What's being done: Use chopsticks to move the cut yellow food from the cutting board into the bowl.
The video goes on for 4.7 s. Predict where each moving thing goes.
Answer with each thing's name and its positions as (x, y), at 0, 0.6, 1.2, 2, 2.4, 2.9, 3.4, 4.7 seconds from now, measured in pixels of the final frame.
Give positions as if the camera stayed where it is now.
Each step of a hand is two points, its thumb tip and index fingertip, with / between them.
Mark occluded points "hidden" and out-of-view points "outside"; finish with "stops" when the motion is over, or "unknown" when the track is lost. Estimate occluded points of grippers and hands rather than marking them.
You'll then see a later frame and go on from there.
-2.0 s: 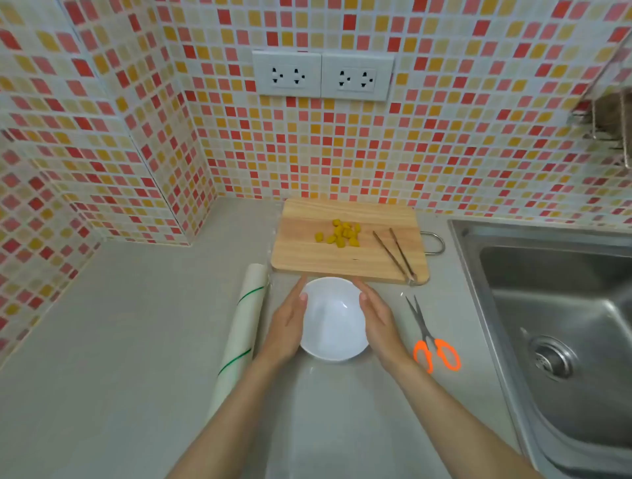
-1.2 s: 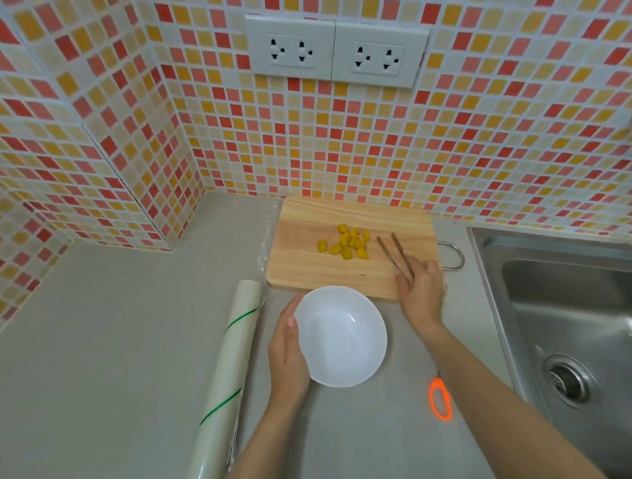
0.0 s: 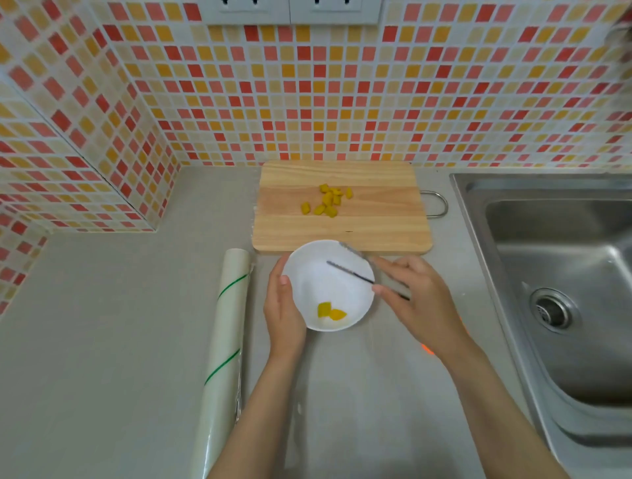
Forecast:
metal tongs: (363, 270) (342, 216) (355, 258) (331, 214) (337, 217) (364, 267) (364, 199) (379, 223)
yellow food piece: hidden (329, 212) (335, 252) (339, 281) stops
yellow food piece: (305, 208) (305, 208) (305, 208) (305, 208) (307, 208) (314, 277) stops
yellow food piece: (319, 209) (319, 209) (319, 209) (319, 212) (322, 211) (362, 299) stops
right hand: (374, 286)/(372, 255) (345, 223)/(342, 207) (362, 268)/(353, 248) (333, 222)/(329, 206) (340, 225)/(336, 210) (372, 282)/(365, 252) (364, 204)/(363, 193) (381, 237)/(380, 212)

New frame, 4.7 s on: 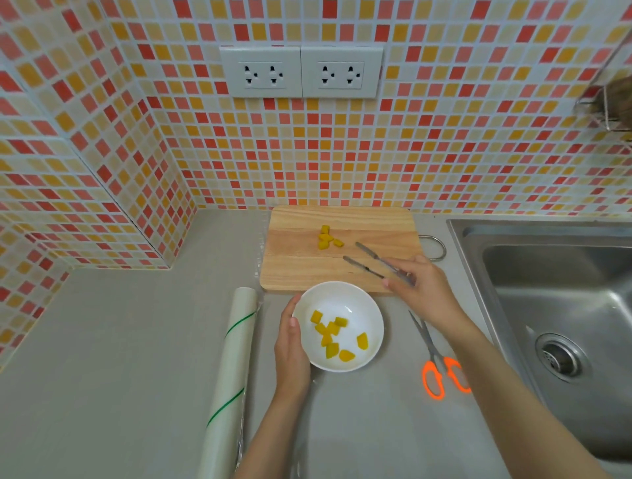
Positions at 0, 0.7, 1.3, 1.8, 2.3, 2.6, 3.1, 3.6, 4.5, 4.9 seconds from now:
metal tongs: (380, 266) (347, 242) (371, 303) (366, 268) (334, 244) (345, 245) (363, 305) (361, 252) (365, 281) (386, 292)
right hand: (382, 279)/(380, 255) (352, 243)/(347, 236) (375, 313)/(367, 289) (368, 282)/(366, 257) (333, 249)/(332, 236) (350, 248)/(353, 242) (368, 316)/(363, 293) (359, 260)/(359, 246) (373, 291)/(366, 271) (390, 307)/(388, 276)

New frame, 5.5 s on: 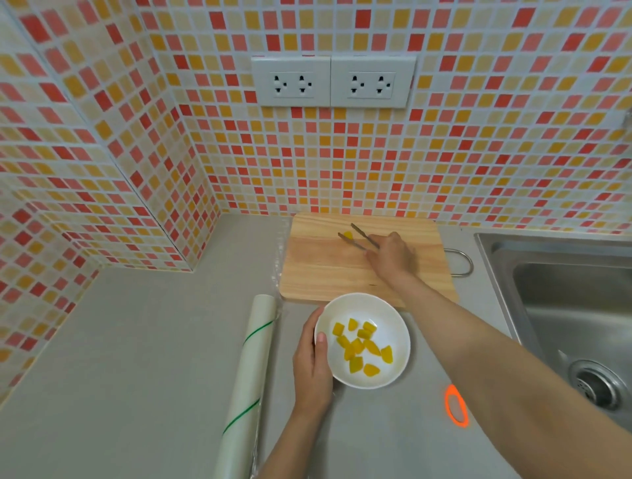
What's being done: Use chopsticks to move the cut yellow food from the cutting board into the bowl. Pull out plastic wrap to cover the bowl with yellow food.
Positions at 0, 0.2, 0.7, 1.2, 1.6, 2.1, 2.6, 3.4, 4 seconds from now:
metal tongs: (364, 242) (364, 243) (387, 295) (409, 344) (422, 280) (417, 278) (425, 296) stops
roll of plastic wrap: (246, 393) (246, 393) (246, 393) (246, 393) (246, 393) (246, 393) (245, 407) (256, 392) (266, 388)
yellow food piece: (348, 235) (348, 235) (365, 280) (380, 367) (380, 367) (380, 367) hidden hidden hidden
left hand: (322, 331)/(325, 307) (322, 331)/(325, 307) (324, 331)/(331, 309) (322, 332)/(328, 310) (324, 331)/(330, 310) (309, 318)/(315, 296) (231, 366)/(229, 341) (252, 367)/(244, 328) (274, 373)/(275, 330)
right hand: (366, 247)/(369, 236) (370, 245)/(368, 242) (393, 306)/(388, 289) (411, 363)/(415, 332) (417, 289)/(427, 273) (413, 287)/(426, 271) (275, 400)/(263, 383) (278, 364)/(272, 371) (302, 321)/(292, 342)

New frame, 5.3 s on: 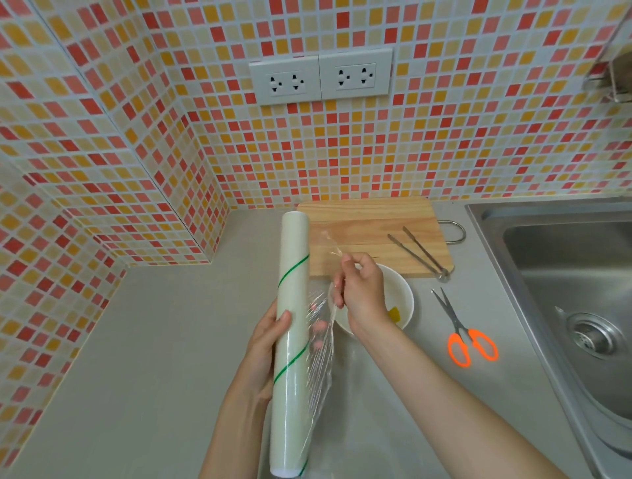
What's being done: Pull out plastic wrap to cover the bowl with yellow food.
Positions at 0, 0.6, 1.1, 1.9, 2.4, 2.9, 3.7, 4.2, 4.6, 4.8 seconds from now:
white bowl: (385, 299) (385, 299) (385, 299) (385, 299) (385, 299) (385, 299) (385, 299) (385, 299) (372, 302) (371, 301)
roll of plastic wrap: (291, 344) (308, 332) (320, 316) (310, 310) (317, 315) (317, 316) (316, 316) (318, 322) stops
clear plastic wrap sheet: (322, 321) (349, 296) (374, 301) (371, 314) (370, 321) stops
left hand: (299, 313)/(307, 300) (320, 316)/(319, 291) (336, 279)/(323, 249) (319, 274)/(308, 249) (324, 282)/(312, 258) (323, 281)/(313, 258) (322, 282)/(312, 259) stops
right hand: (345, 257)/(341, 262) (394, 237)/(390, 246) (432, 237)/(428, 244) (430, 264)/(426, 269) (411, 280)/(406, 280) (396, 287)/(393, 288) (391, 250)/(370, 261) (426, 250)/(405, 252) (420, 288)/(414, 276) (418, 289)/(413, 279)

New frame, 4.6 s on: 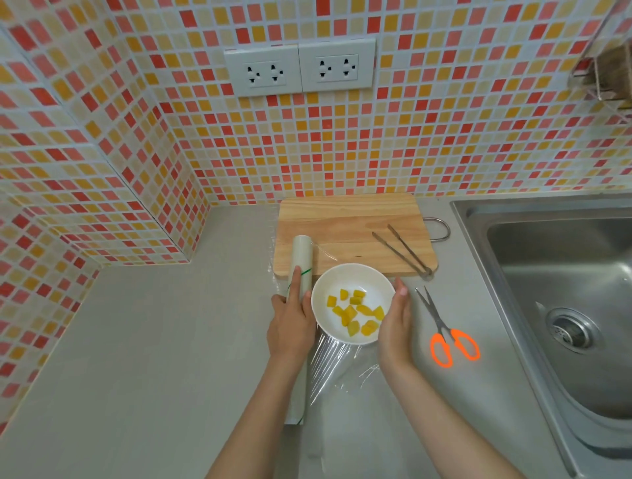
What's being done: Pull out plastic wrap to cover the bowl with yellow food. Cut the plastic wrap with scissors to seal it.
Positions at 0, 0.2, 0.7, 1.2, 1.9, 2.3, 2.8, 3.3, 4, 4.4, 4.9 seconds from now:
white bowl: (354, 304) (354, 302) (348, 298) (347, 299) (322, 307) stops
orange-handled scissors: (442, 328) (442, 328) (442, 328) (442, 328) (442, 343) (406, 456) outside (276, 456) (261, 427) (249, 404) (234, 384)
roll of plastic wrap: (299, 328) (299, 328) (289, 331) (274, 331) (274, 333) (275, 331) (275, 331) stops
clear plastic wrap sheet: (352, 320) (351, 319) (343, 317) (337, 319) (321, 321) stops
left hand: (306, 288)/(295, 264) (304, 288)/(294, 264) (291, 305)/(277, 277) (285, 306)/(260, 284) (282, 305)/(261, 287) (281, 305)/(261, 288) (280, 305)/(261, 287) (276, 304)/(261, 286) (273, 303)/(262, 285) stops
right hand: (403, 289)/(397, 276) (401, 290)/(396, 279) (389, 282)/(376, 273) (387, 282)/(375, 273) (446, 342)/(449, 336) (410, 438)/(400, 423) (284, 457)/(301, 448) (275, 425)/(296, 425) (266, 385)/(284, 392) (262, 362)/(279, 371) (257, 338)/(272, 357)

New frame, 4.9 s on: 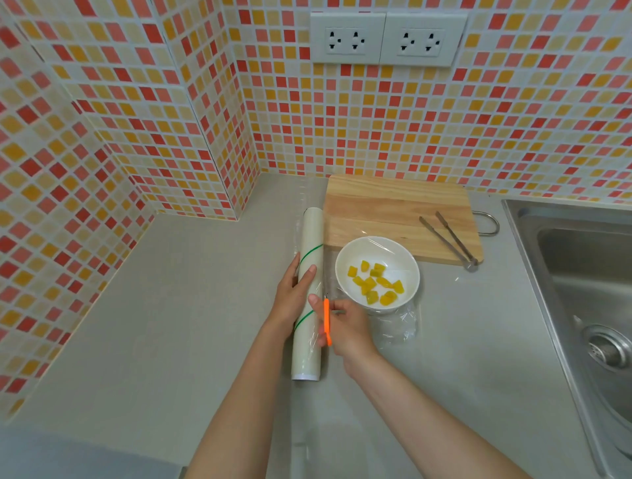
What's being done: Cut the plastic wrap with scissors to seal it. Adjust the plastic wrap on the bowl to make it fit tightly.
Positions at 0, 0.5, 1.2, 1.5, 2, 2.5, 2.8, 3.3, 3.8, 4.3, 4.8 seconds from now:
white bowl: (377, 274) (377, 274) (377, 274) (377, 274) (377, 274) (377, 274) (377, 274) (377, 274) (386, 267) (403, 280) (400, 283)
orange-handled scissors: (327, 305) (320, 291) (321, 258) (319, 246) (320, 234) (374, 223) (465, 293) (466, 312) stops
roll of plastic wrap: (310, 292) (301, 299) (292, 299) (285, 303) (274, 312) (279, 310) (276, 309) (269, 301) stops
clear plastic wrap sheet: (376, 287) (376, 287) (376, 287) (376, 287) (376, 287) (376, 287) (376, 287) (376, 287) (386, 278) (400, 288) (398, 291)
left hand: (315, 269)/(304, 253) (303, 269)/(296, 255) (295, 268)/(292, 252) (289, 269)/(287, 251) (278, 276)/(282, 258) (287, 284)/(274, 257) (292, 288)/(276, 259) (314, 251)/(299, 233) (347, 229)/(339, 224) (373, 235)/(375, 241) (362, 236)/(368, 237)
right hand: (307, 293)/(318, 313) (301, 277)/(313, 303) (302, 241)/(310, 265) (304, 224)/(310, 252) (304, 211)/(313, 238) (366, 230)/(367, 226) (468, 310)/(471, 300) (479, 315)/(474, 311) (483, 320)/(473, 315) (431, 232)/(421, 241) (415, 240)/(412, 251)

